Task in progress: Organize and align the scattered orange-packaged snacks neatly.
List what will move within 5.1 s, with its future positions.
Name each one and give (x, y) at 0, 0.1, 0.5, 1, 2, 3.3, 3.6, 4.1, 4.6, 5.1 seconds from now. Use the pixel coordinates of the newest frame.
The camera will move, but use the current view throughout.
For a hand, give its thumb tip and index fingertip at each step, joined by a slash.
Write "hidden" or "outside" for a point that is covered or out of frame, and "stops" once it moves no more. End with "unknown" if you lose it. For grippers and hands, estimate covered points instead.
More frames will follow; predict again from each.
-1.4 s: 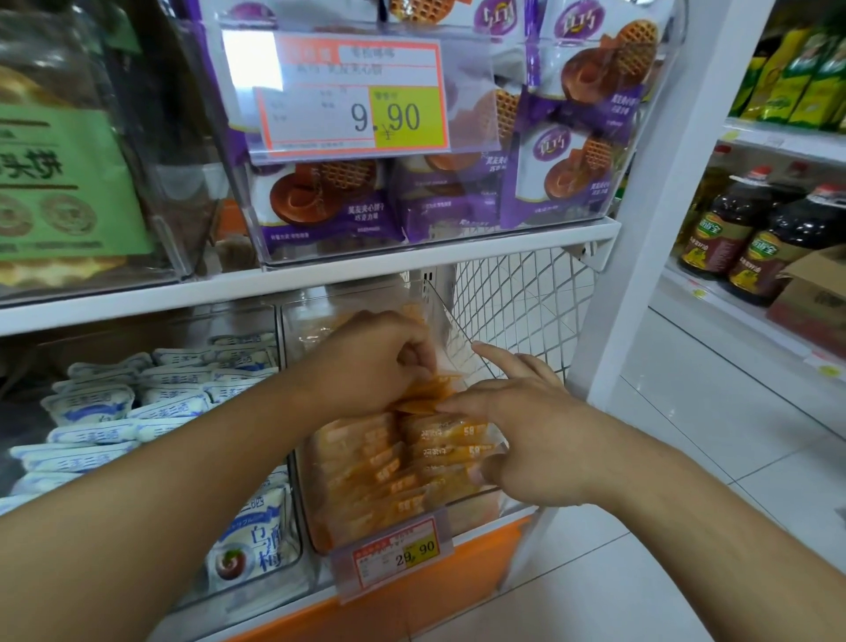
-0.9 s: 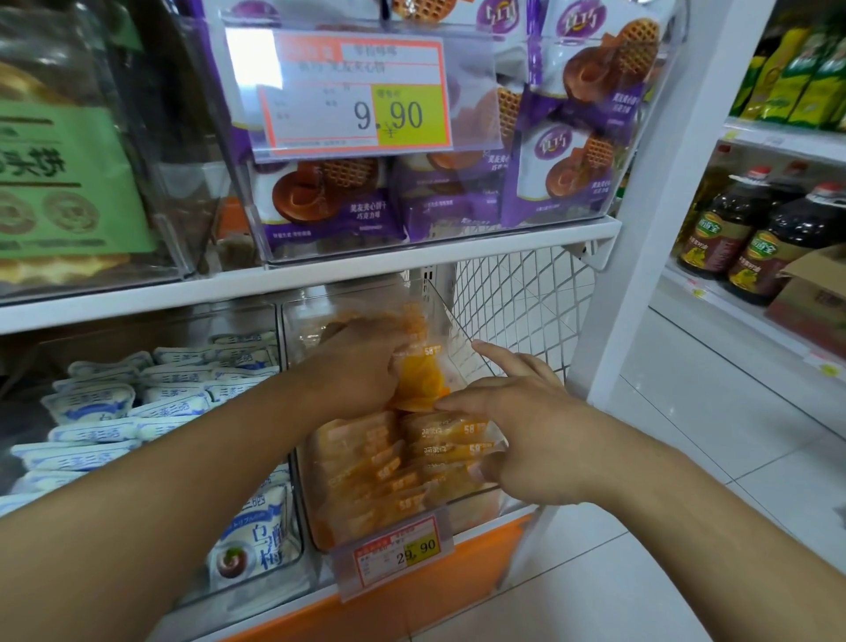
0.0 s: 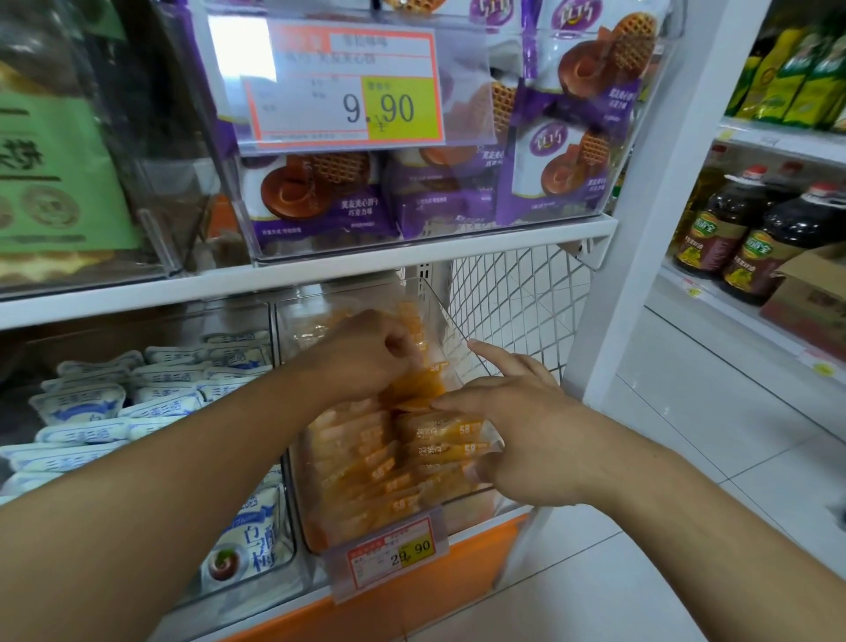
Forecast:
orange snack packet: (416, 380) (417, 378) (416, 379) (419, 381) (412, 379) (394, 379) stops
orange snack packet: (451, 479) (450, 480) (450, 480) (449, 479) (448, 475) (389, 478) (449, 471) (440, 482) (442, 474) (439, 474)
bunch of orange snack packets: (444, 438) (443, 439) (443, 439) (442, 439) (420, 421) (420, 421) (420, 421) (421, 427) (429, 425) (428, 426)
row of orange snack packets: (357, 474) (357, 474) (357, 474) (357, 474) (357, 474) (335, 444) (350, 485) (365, 479) (361, 484) (356, 481)
left hand: (419, 361)/(421, 359) (423, 369)/(421, 340) (423, 370)/(415, 323) (430, 356)/(422, 351) (386, 360)/(406, 341) (341, 487)/(346, 457) (325, 483)/(323, 485) (337, 496)/(364, 461) (347, 497)/(365, 441) (347, 514)/(349, 433)
right hand: (458, 463)/(420, 388) (458, 463)/(420, 388) (456, 462)/(420, 387) (457, 463)/(423, 389) (447, 455)/(423, 375) (443, 407)/(432, 409) (484, 420)/(473, 419) (436, 476)/(413, 420) (448, 481)/(409, 390) (442, 483)/(416, 420)

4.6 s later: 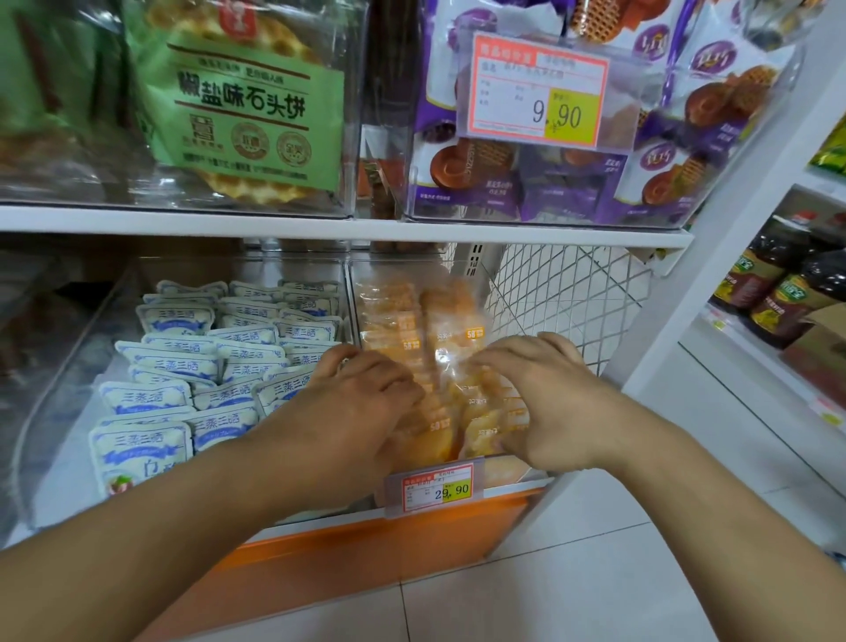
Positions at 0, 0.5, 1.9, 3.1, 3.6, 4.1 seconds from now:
row of orange snack packets: (427, 422) (422, 420) (419, 423) (397, 410) stops
left hand: (414, 431)/(431, 390) (411, 445)/(415, 381) (413, 434)/(412, 400) (406, 435)/(367, 313) stops
right hand: (492, 438)/(467, 356) (486, 439)/(468, 384) (477, 430)/(472, 363) (404, 378)/(415, 319) (415, 368)/(435, 328) (415, 361)/(436, 311)

